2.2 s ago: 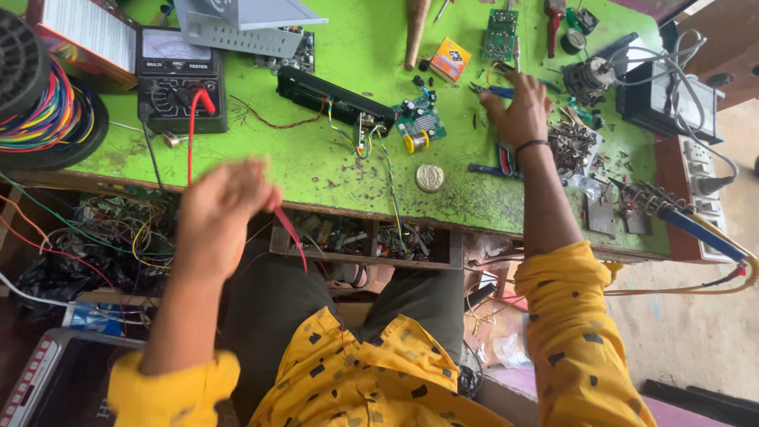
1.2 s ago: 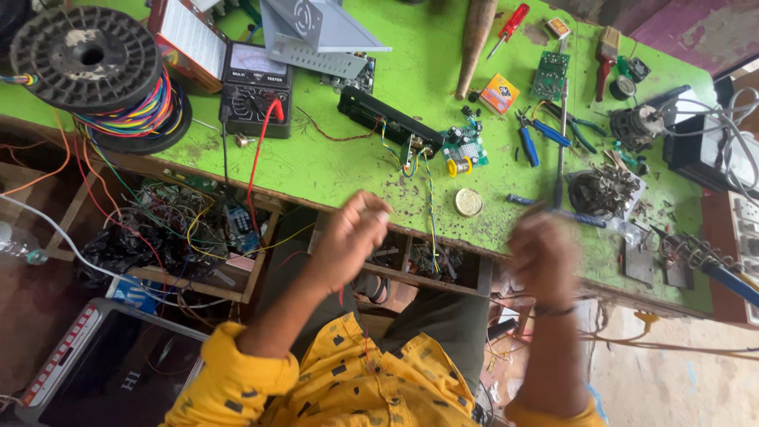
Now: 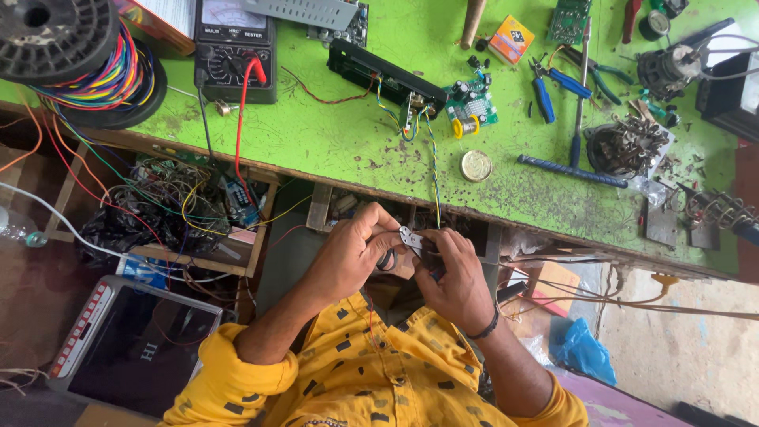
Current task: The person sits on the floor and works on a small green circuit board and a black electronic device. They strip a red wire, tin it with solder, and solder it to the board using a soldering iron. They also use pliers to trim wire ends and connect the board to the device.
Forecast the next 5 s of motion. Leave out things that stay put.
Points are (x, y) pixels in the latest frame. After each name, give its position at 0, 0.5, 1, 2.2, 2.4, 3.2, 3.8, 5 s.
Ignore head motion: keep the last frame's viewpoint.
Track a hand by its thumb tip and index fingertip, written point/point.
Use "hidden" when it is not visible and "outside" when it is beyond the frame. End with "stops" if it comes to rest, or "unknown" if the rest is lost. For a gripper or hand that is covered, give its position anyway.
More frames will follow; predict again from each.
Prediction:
thin red and black wire: (385, 237) (387, 242) (396, 247) (412, 250) (407, 252) (392, 259) (386, 259) (391, 263)
wire stripper with red and black handles: (414, 242) (414, 248) (421, 262) (449, 243) (443, 247) (428, 261) (420, 269) (440, 268)
left hand: (399, 235)/(394, 231) (397, 242)/(396, 240) (403, 248)/(399, 248) (410, 255)/(405, 256) (406, 257)/(403, 258) (400, 258)/(405, 254) (394, 257)/(400, 256) (396, 264)/(399, 268)
right hand: (418, 264)/(422, 233) (414, 272)/(420, 239) (420, 279)/(426, 271) (425, 257)/(420, 245) (416, 258)/(416, 255) (415, 277)/(422, 247) (409, 285)/(411, 256) (419, 300)/(417, 298)

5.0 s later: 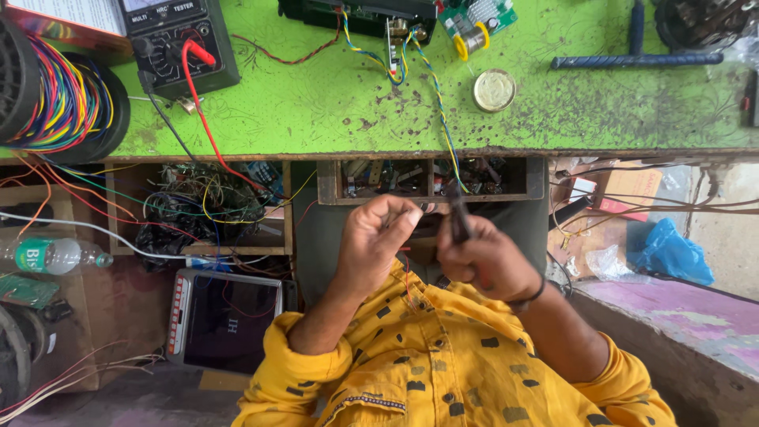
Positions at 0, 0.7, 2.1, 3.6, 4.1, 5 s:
thin red and black wire: (409, 216) (386, 243) (417, 214) (409, 273) (408, 272) (434, 205)
wire stripper with red and black handles: (458, 216) (624, 22) stops
small round flux tin: (493, 90) (493, 90) (453, 222) (463, 223) (460, 223) (539, 69)
left hand: (415, 215)/(419, 219) (397, 210)/(403, 189) (419, 222)/(413, 223) (437, 229)/(437, 240) (435, 226)/(435, 230) (430, 214)/(428, 213)
right hand: (448, 249)/(446, 246) (524, 74)/(537, 44) (489, 225)/(445, 194) (507, 218)/(451, 199) (502, 221)/(453, 198) (500, 171)/(491, 148)

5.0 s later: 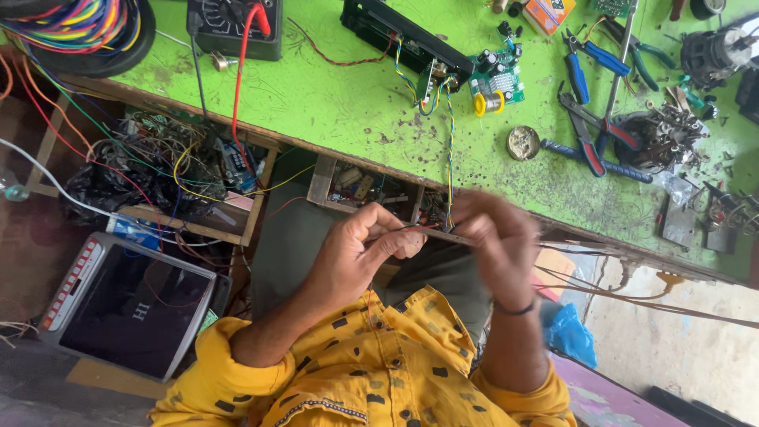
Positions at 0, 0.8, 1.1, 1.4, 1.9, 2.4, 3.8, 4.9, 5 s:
thin red and black wire: (409, 229) (350, 226) (371, 195) (387, 133) (378, 162) (390, 165) (394, 165) (424, 144) (439, 141)
long black electronic device panel: (407, 43) (388, 32) (382, 36) (370, 34) (377, 85) (386, 90) (387, 81) (387, 84) (394, 78)
small green circuit board with wires: (432, 84) (431, 83) (435, 85) (412, 95) (410, 133) (423, 146) (424, 140) (446, 100) (454, 94)
left hand: (405, 236)/(401, 235) (343, 231)/(350, 230) (355, 204)/(363, 182) (372, 131)/(377, 141) (366, 163)/(357, 175) (381, 166)/(372, 173) (389, 172)/(376, 180) (419, 151)/(403, 155) (431, 144)/(417, 148)
right hand: (475, 214)/(470, 193) (463, 94)/(438, 54) (465, 73)/(446, 58) (430, 107)/(429, 76) (432, 155)/(435, 139) (435, 163)/(443, 157) (428, 175)/(443, 158) (479, 127)/(486, 111) (488, 114)/(491, 100)

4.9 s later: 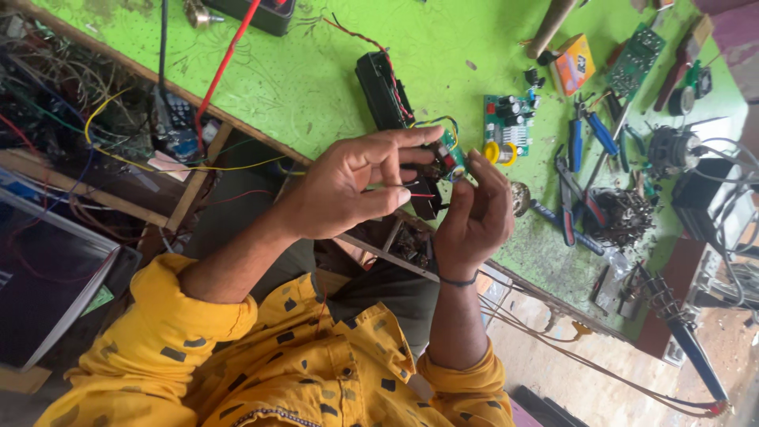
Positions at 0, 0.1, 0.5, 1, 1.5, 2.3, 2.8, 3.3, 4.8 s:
thin red and black wire: (412, 193) (428, 192) (444, 151) (443, 137) (443, 138) (392, 173) (402, 177) stops
long black electronic device panel: (394, 125) (400, 116) (399, 101) (400, 94) (401, 94) (437, 109) (435, 106) (437, 108) (442, 134)
small green circuit board with wires: (449, 154) (457, 147) (461, 128) (463, 122) (463, 122) (426, 158) (434, 172) (438, 174) (439, 184)
left hand: (404, 199)/(386, 199) (418, 193)/(401, 192) (433, 150)/(415, 151) (430, 134)/(418, 134) (428, 136)/(419, 137) (382, 178)/(373, 183) (396, 173)/(381, 177) (401, 183)/(389, 187) (397, 179)/(382, 180)
right hand: (465, 178)/(475, 163) (476, 166)/(481, 150) (486, 136)/(474, 129) (477, 129)/(464, 160) (478, 128)/(464, 159) (424, 187)/(445, 168) (425, 189)/(445, 193) (423, 190)/(445, 196) (506, 269)/(519, 256)

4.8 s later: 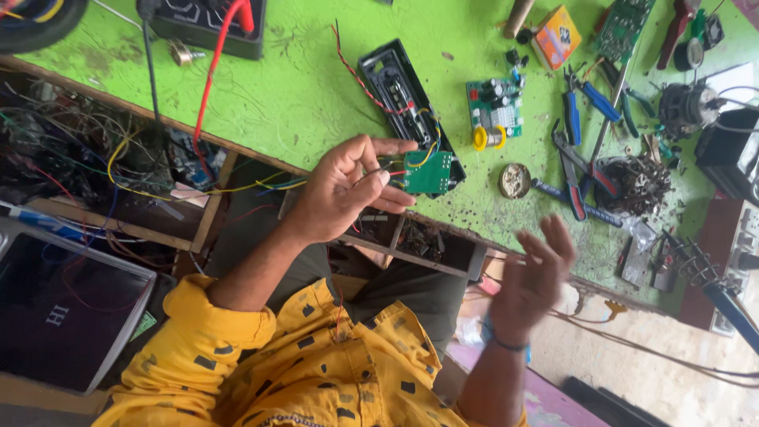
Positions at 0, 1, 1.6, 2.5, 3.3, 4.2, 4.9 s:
thin red and black wire: (393, 173) (376, 166) (386, 167) (403, 182) (407, 190) stops
small green circuit board with wires: (427, 172) (415, 163) (424, 164) (440, 179) (443, 186) stops
blue-handled soldering iron: (721, 299) (721, 299) (735, 339) (581, 215) (571, 206) (580, 171) (573, 177)
left hand: (384, 172)/(370, 175) (366, 163)/(355, 164) (375, 166)/(361, 164) (392, 184)/(379, 185) (397, 191)/(384, 193) stops
right hand: (514, 251)/(526, 236) (744, 348)/(725, 334) outside (654, 227)/(668, 198) (654, 211)/(650, 193) (666, 162)/(643, 156) (668, 171)/(652, 161)

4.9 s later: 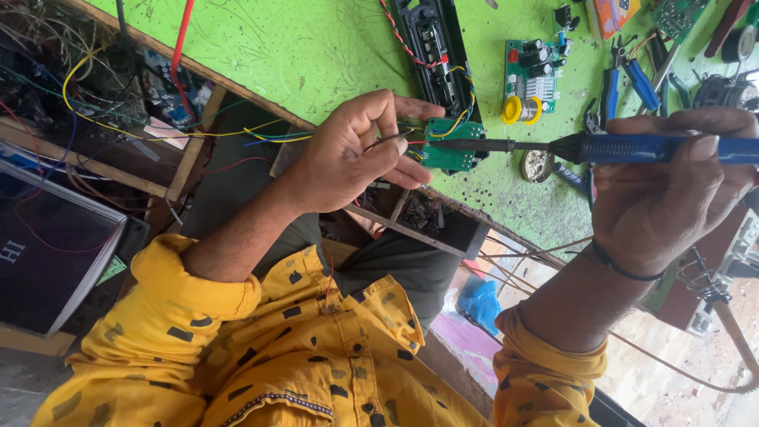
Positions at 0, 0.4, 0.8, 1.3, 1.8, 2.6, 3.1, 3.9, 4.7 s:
blue-handled soldering iron: (599, 148) (598, 149) (598, 148) (618, 155) (578, 155) (519, 133) (526, 154) (559, 239) (566, 242)
left hand: (398, 140)/(382, 141) (398, 141)/(383, 141) (399, 141)/(383, 141) (398, 137)/(382, 137) (398, 135)/(379, 137) (416, 166)/(405, 150) (406, 155)/(391, 154) (405, 154)/(391, 153) (410, 154)/(398, 153)
right hand: (722, 152)/(701, 138) (721, 152)/(704, 136) (724, 151)/(709, 134) (714, 175)/(694, 156) (481, 184)/(511, 177) (441, 159)/(454, 154) (485, 170)/(501, 167) (581, 260)/(590, 258) (594, 267)/(602, 263)

